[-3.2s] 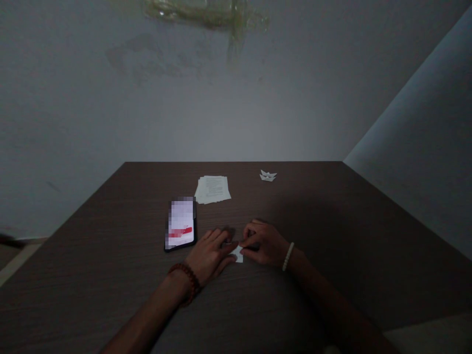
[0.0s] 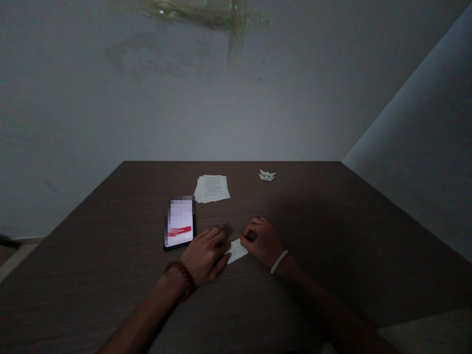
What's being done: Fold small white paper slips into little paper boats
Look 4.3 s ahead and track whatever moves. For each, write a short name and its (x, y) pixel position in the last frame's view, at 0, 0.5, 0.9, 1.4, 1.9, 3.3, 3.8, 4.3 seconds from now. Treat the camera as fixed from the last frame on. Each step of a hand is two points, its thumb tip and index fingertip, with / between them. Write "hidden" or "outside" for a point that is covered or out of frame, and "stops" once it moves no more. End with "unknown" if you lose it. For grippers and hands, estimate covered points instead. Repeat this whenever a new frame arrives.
left hand: (229, 254)/(229, 252) (228, 255)/(230, 252) (228, 254)/(231, 250) (223, 247)/(229, 245) (221, 245)/(227, 245) (221, 244)/(228, 244) (222, 242)/(222, 243) (223, 242)/(218, 244)
right hand: (243, 236)/(247, 238) (237, 239)/(241, 238) (247, 233)/(245, 232) (241, 250)/(239, 248) (241, 250)/(233, 246) (242, 251)/(240, 252) (241, 252)/(233, 246) (240, 253)/(230, 245)

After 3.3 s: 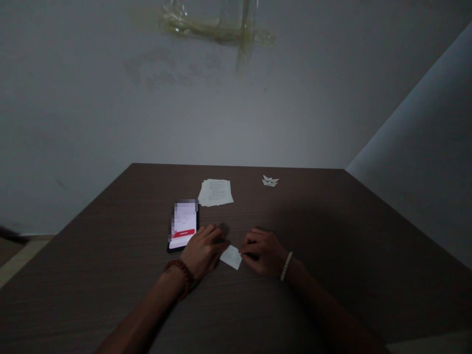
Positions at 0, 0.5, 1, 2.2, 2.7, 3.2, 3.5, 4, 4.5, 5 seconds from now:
left hand: (223, 248)/(230, 248) (225, 246)/(224, 247) (225, 246)/(220, 248) (224, 246)/(226, 244) (226, 254)/(236, 248) (227, 256)/(228, 256) (224, 257)/(222, 262) (225, 258)/(222, 261) (224, 257)/(221, 262) (235, 270)/(224, 256)
right hand: (244, 255)/(242, 257) (243, 257)/(235, 251) (242, 257)/(232, 249) (248, 258)/(249, 260) (241, 245)/(242, 245) (243, 242)/(243, 243) (244, 240)/(244, 242) (232, 245)/(237, 240) (246, 237)/(247, 236) (246, 248)/(239, 241)

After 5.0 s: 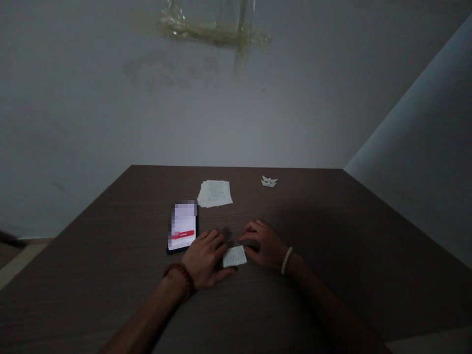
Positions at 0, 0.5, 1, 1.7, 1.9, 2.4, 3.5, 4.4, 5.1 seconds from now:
small white folded paper slip: (235, 257) (235, 257) (232, 256) (234, 258) (234, 258) (234, 257) (234, 243) stops
left hand: (235, 271)/(224, 257) (229, 255)/(224, 259) (228, 249)/(229, 251) (225, 254)/(231, 253) (223, 256)/(233, 253) (223, 257)/(225, 259) (226, 252)/(231, 256) (220, 257)/(229, 255) (220, 259)/(228, 256)
right hand: (246, 249)/(239, 241) (244, 253)/(240, 249) (238, 248)/(239, 250) (244, 251)/(235, 251) (244, 254)/(234, 252) (246, 252)/(241, 250) (241, 245)/(246, 249) (240, 254)/(235, 241) (241, 255)/(236, 240)

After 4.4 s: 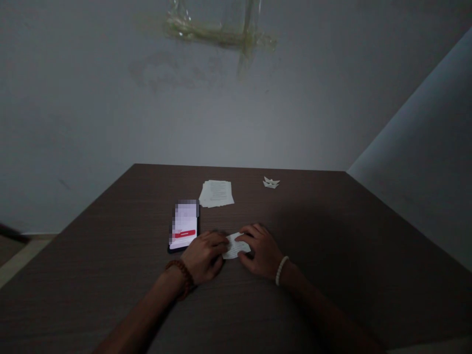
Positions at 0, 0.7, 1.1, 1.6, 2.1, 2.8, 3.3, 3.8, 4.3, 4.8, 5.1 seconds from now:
left hand: (220, 257)/(229, 255) (220, 259)/(229, 256) (223, 256)/(229, 255) (229, 250)/(231, 251) (231, 247)/(228, 249) (231, 244)/(230, 249) (230, 245)/(228, 248) stops
right hand: (240, 254)/(236, 241) (241, 255)/(237, 240) (241, 256)/(238, 242) (241, 254)/(238, 242) (241, 255)/(238, 242) (241, 254)/(238, 242) (236, 251)/(238, 242) (237, 253)/(237, 241) (237, 253)/(238, 243) (237, 253)/(237, 247) (237, 255)/(237, 253)

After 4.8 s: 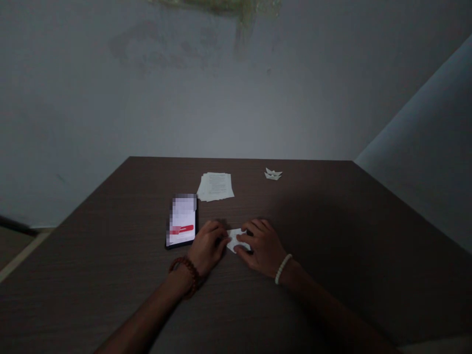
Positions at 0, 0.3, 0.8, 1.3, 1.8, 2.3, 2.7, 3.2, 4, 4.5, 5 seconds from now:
left hand: (228, 237)/(228, 241) (227, 238)/(228, 242) (228, 238)/(229, 239) (228, 238)/(229, 240) (231, 242)/(229, 242) (233, 247)/(231, 243) (234, 250)/(231, 241) (227, 241)/(230, 244) stops
right hand: (237, 248)/(237, 242) (237, 250)/(237, 248) (239, 251)/(234, 251) (239, 257)/(233, 258) (240, 259)/(238, 263) (245, 254)/(237, 252) (244, 246)/(236, 243) (246, 249)/(235, 253) (247, 254)/(233, 254) (245, 256)/(229, 250) (249, 257)/(234, 256)

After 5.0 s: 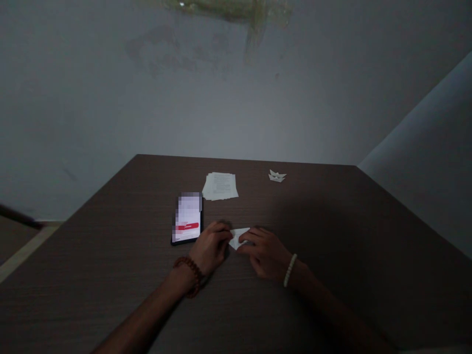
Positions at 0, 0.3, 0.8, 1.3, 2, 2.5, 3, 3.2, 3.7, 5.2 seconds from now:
left hand: (228, 238)/(235, 242) (231, 242)/(235, 242) (231, 242)/(233, 242) (226, 237)/(233, 238) (218, 244)/(231, 238) (223, 248)/(236, 242) (222, 243)/(230, 234) (220, 242)/(227, 233) (219, 241)/(228, 233) (222, 244)/(234, 236)
right hand: (252, 257)/(238, 255) (253, 256)/(240, 258) (252, 257)/(237, 255) (249, 258)/(237, 257) (247, 253)/(238, 251) (248, 252)/(239, 249) (247, 252)/(239, 249) (246, 251)/(238, 248) (239, 247)/(231, 236) (250, 255)/(242, 254)

